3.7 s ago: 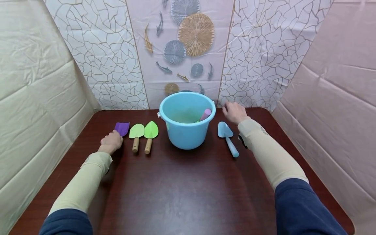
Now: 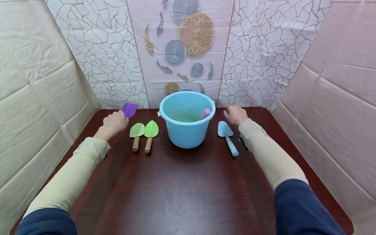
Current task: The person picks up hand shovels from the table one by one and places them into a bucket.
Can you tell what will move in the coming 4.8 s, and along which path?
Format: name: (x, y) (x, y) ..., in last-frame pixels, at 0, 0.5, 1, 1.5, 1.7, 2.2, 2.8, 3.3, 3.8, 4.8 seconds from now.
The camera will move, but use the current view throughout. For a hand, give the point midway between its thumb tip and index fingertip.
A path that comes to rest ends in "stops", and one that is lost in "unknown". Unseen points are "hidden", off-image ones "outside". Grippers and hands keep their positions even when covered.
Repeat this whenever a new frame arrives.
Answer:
purple hand shovel: (129, 112) (129, 109) (131, 106) (134, 104) (135, 103) (139, 101) (147, 98) (156, 97) (163, 98) (171, 102)
left hand: (128, 118) (129, 115) (130, 112) (133, 110) (135, 110) (139, 108) (146, 105) (154, 104) (162, 106) (170, 107)

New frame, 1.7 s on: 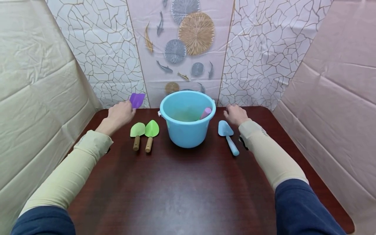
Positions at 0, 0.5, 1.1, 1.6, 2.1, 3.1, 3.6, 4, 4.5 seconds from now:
purple hand shovel: (136, 102) (140, 100) (148, 98) (156, 96) (164, 98) (171, 102) (175, 103) (178, 105) (180, 106)
left hand: (135, 109) (139, 108) (146, 105) (155, 104) (162, 105) (170, 107) (174, 107) (177, 108) (180, 109)

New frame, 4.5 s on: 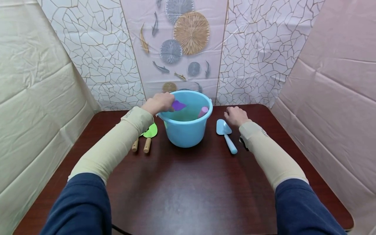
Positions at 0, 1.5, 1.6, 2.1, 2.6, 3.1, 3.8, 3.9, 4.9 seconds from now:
purple hand shovel: (177, 106) (180, 113) (180, 114) (182, 116) (182, 118) (181, 119) hidden hidden hidden
left hand: (177, 109) (178, 112) (178, 113) (181, 115) stops
right hand: (230, 115) (230, 117) (231, 117) (232, 117) (233, 118) (232, 119) (232, 120) (232, 120) (232, 123)

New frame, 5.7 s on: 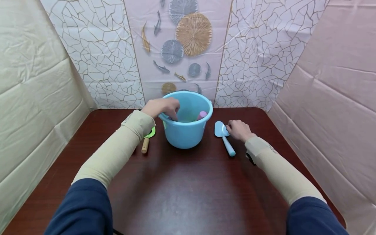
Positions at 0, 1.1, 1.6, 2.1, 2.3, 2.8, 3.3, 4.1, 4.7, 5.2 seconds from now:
pale green shovel with wooden handle: (134, 130) (134, 130) (134, 131) (134, 131) (134, 130) (135, 120) (137, 109) (143, 98) (153, 93) (164, 92)
left hand: (178, 116) (137, 125) (138, 141) (139, 138) (139, 138) (137, 128) (138, 117) (144, 105) (153, 102) (161, 100)

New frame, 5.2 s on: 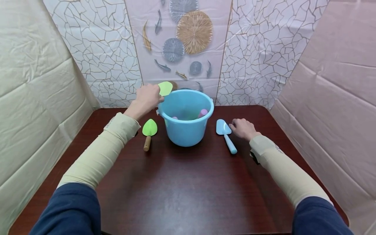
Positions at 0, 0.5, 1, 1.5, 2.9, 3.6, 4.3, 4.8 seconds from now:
pale green shovel with wooden handle: (163, 90) (172, 95) (174, 99) (176, 102) (180, 106) (181, 109) (182, 113) (182, 114)
left hand: (162, 98) (169, 101) (170, 103) (173, 105) (178, 108) (179, 108) (181, 112) (181, 113)

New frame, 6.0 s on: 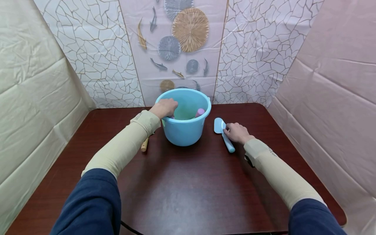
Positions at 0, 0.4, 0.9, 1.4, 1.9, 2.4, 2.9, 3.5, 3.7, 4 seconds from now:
light blue hand shovel: (223, 134) (223, 134) (223, 134) (223, 133) (223, 133) (224, 128) (224, 116) (224, 105) (223, 104) (222, 100)
left hand: (178, 115) (176, 116) (163, 96) (141, 104) (136, 112) (132, 117) (132, 119) stops
right hand: (229, 130) (230, 133) (228, 137) (227, 139) (228, 137) (229, 132) (230, 120) (231, 109) (230, 108) (229, 104)

